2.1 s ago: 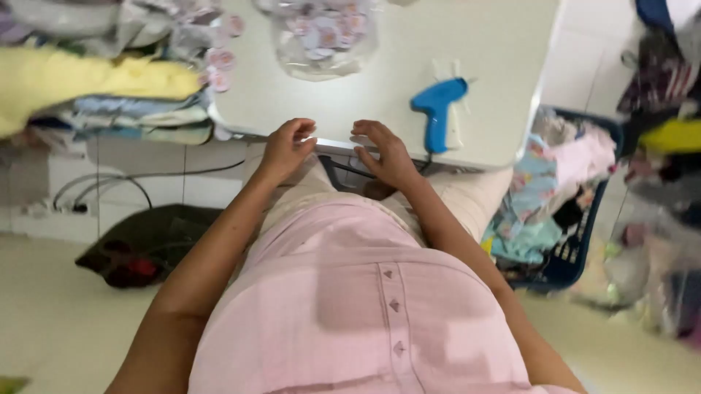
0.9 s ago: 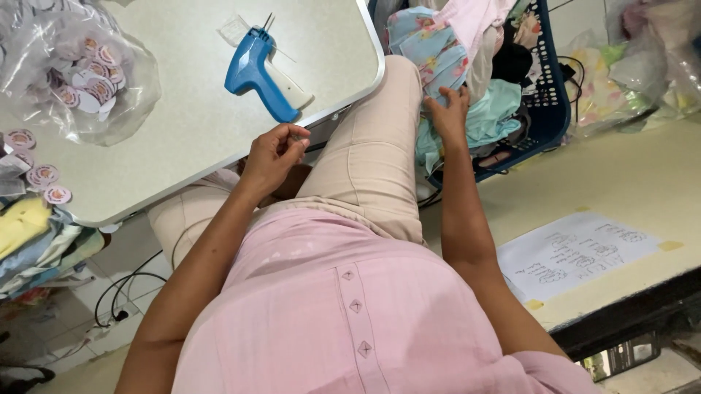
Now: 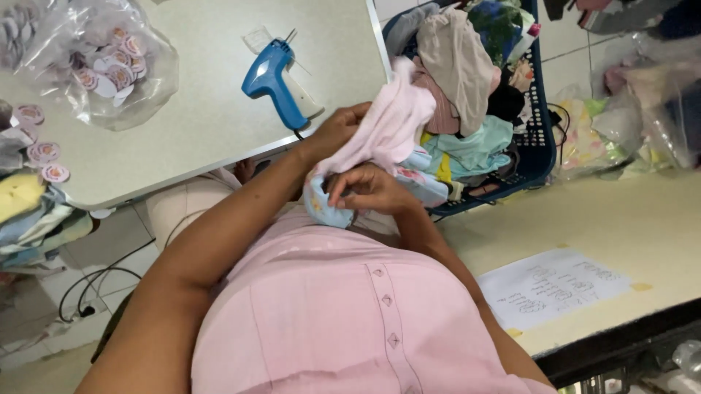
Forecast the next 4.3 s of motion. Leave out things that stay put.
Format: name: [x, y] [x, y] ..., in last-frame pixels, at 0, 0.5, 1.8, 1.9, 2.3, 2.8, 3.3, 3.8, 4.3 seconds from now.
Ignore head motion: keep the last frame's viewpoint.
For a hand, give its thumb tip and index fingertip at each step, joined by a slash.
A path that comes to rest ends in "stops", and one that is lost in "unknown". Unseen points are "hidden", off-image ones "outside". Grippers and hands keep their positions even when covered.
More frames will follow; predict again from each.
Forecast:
pink and blue floral dress: [378, 137] [317, 150] [147, 198] [151, 196] [159, 188] [149, 190] [139, 194] stops
left hand: [377, 126]/[390, 113] [263, 168]/[282, 164] [189, 142]/[169, 110] [209, 134]/[197, 106] [179, 138]/[177, 132] [157, 146]/[157, 136] [155, 145]/[154, 135] [171, 143]/[167, 131] [176, 139]/[172, 131]
right hand: [336, 209]/[332, 206] [373, 160]/[354, 126] [219, 154]/[207, 123] [226, 151]/[215, 125] [225, 128]/[220, 124] [260, 128]/[243, 110] [237, 127]/[234, 123] [248, 130]/[244, 123] [244, 132]/[239, 124]

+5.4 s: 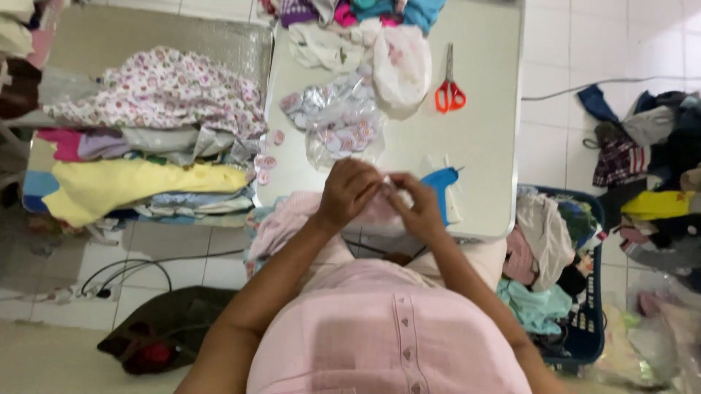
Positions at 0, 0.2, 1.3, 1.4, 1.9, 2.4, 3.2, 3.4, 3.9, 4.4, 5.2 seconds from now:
pink and blue floral dress: [298, 219] [292, 218] [288, 225] [286, 225] [285, 226] [286, 228] [305, 211] [324, 207] [433, 187] [497, 169] [461, 200]
blue tagging gun: [440, 186] [440, 186] [440, 186] [440, 186] [440, 186] [440, 186] [478, 194] [475, 202] [501, 202] [525, 202] [501, 219]
left hand: [381, 183]/[381, 181] [382, 175]/[383, 171] [352, 207]/[352, 202] [353, 207]/[352, 202] [353, 209]/[351, 204] [351, 206]/[349, 203] [389, 186]/[395, 179] [414, 181]/[418, 176] [509, 196]/[524, 191] [393, 188]/[402, 174] [393, 206]/[399, 182]
right hand: [386, 192]/[385, 180] [398, 176]/[390, 167] [421, 86]/[414, 89] [422, 73]/[415, 66] [438, 116]/[436, 116] [430, 209]/[458, 188] [477, 208]/[464, 189] [466, 216]/[456, 193] [446, 215]/[445, 197] [502, 201]/[504, 191] [464, 225]/[470, 212]

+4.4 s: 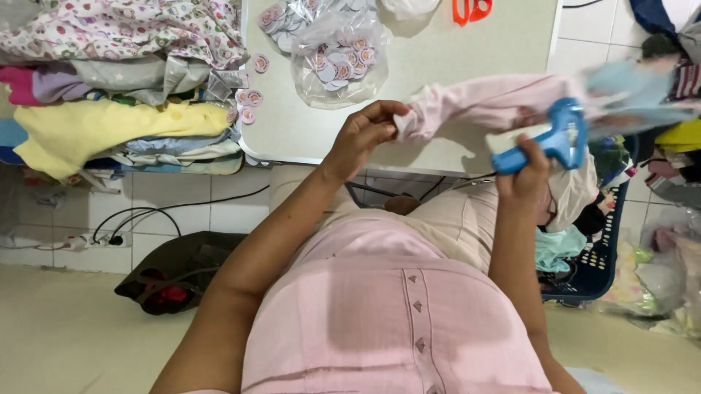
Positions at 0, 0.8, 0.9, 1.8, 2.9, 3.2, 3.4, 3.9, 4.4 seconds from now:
pink and blue floral dress: [526, 98] [477, 138] [481, 139] [454, 155] [448, 154] [453, 153] [456, 157] [483, 162] [445, 160]
blue tagging gun: [553, 139] [521, 159] [521, 161] [479, 145] [462, 145] [478, 151] [484, 157] [434, 159] [491, 147]
left hand: [396, 127]/[407, 109] [396, 148]/[404, 119] [409, 157]/[417, 130] [396, 222]/[391, 224] [404, 185]/[396, 189] [400, 183]/[393, 182] [400, 189]/[393, 184] [402, 180]/[398, 151] [394, 155]/[398, 155]
right hand: [525, 138]/[528, 126] [478, 168]/[486, 152] [480, 173]/[490, 150] [447, 167]/[454, 154] [434, 172]/[438, 155] [450, 170]/[455, 156] [453, 175]/[460, 162] [400, 184]/[406, 164] [448, 163]/[458, 146]

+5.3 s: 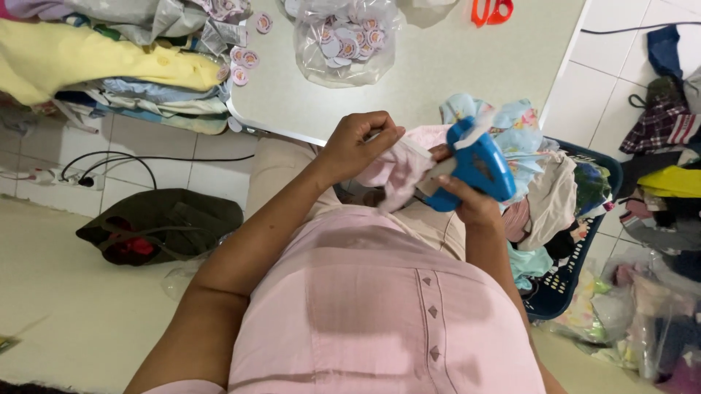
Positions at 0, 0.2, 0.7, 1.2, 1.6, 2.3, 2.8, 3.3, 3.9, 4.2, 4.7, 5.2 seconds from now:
pink and blue floral dress: [436, 148] [439, 148] [441, 147] [437, 141] [434, 135] [422, 173] [429, 156] [420, 150] [423, 146] stops
blue tagging gun: [478, 164] [495, 160] [501, 165] [483, 167] [478, 167] [468, 156] [502, 156] [476, 172] [474, 176] [481, 166] [463, 144] [471, 142]
left hand: [397, 129]/[394, 145] [400, 131]/[395, 151] [389, 122]/[384, 143] [376, 107]/[380, 105] [384, 99]/[386, 94] [406, 182]/[423, 177] [388, 135]/[393, 140] [384, 113]/[393, 118] [383, 111]/[386, 116] [380, 112]/[383, 118] [375, 114]/[378, 111] [378, 102]/[381, 98]
right hand: [433, 176]/[437, 154] [452, 173]/[456, 152] [448, 175]/[460, 154] [433, 182]/[439, 153] [444, 179]/[436, 163] [421, 176]/[426, 163] [447, 168]/[459, 158] [439, 192]/[433, 156] [442, 195]/[444, 169] [450, 183]/[452, 166] [427, 157]/[432, 143] [433, 159]/[440, 148]

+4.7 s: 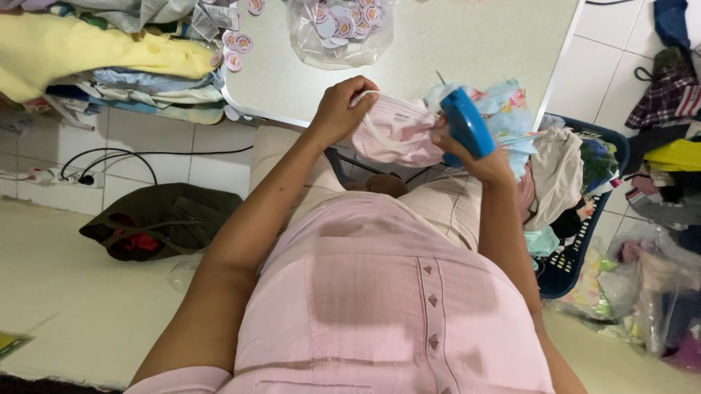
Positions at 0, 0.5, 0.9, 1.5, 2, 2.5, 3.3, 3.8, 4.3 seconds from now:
pink and blue floral dress: [422, 129] [427, 126] [439, 124] [424, 119] [425, 116] [424, 111] [417, 119] [420, 118] [424, 119]
blue tagging gun: [466, 124] [474, 122] [486, 96] [473, 124] [472, 114] [469, 115] [454, 126] [467, 122] [469, 123]
left hand: [374, 97]/[377, 94] [377, 84]/[379, 80] [399, 72]/[403, 55] [381, 92]/[386, 87] [374, 88]/[378, 89] [377, 121]/[383, 111] [363, 116]/[366, 112] [334, 54]/[343, 48] [329, 34]/[334, 39]
right hand: [429, 139]/[434, 124] [436, 141]/[442, 130] [453, 115]/[457, 98] [435, 133]/[439, 125] [436, 117]/[441, 112] [433, 117]/[438, 113] [413, 138]/[420, 129] [445, 128]/[441, 122] [450, 127]/[446, 121]

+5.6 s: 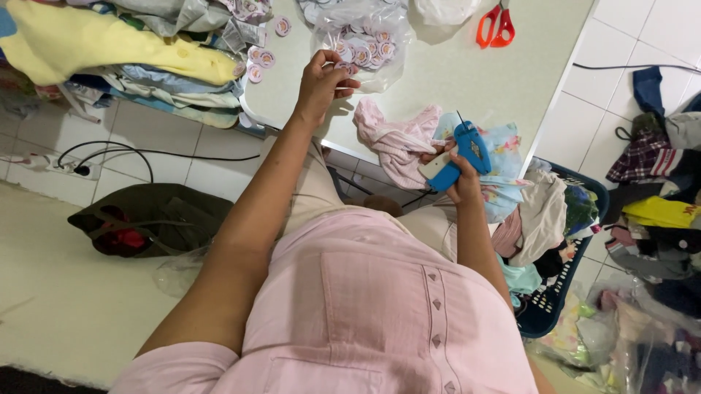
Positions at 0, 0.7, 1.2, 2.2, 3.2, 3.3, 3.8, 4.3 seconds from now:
round paper tag: [330, 67] [324, 84] [343, 65] [353, 56] hidden hidden hidden hidden
left hand: [347, 69]/[340, 63] [328, 82]/[329, 75] [344, 74]/[345, 52] [354, 66]/[351, 54] [353, 53]/[354, 55] [351, 62]/[354, 62] [354, 59]/[353, 63] [338, 47]/[355, 50]

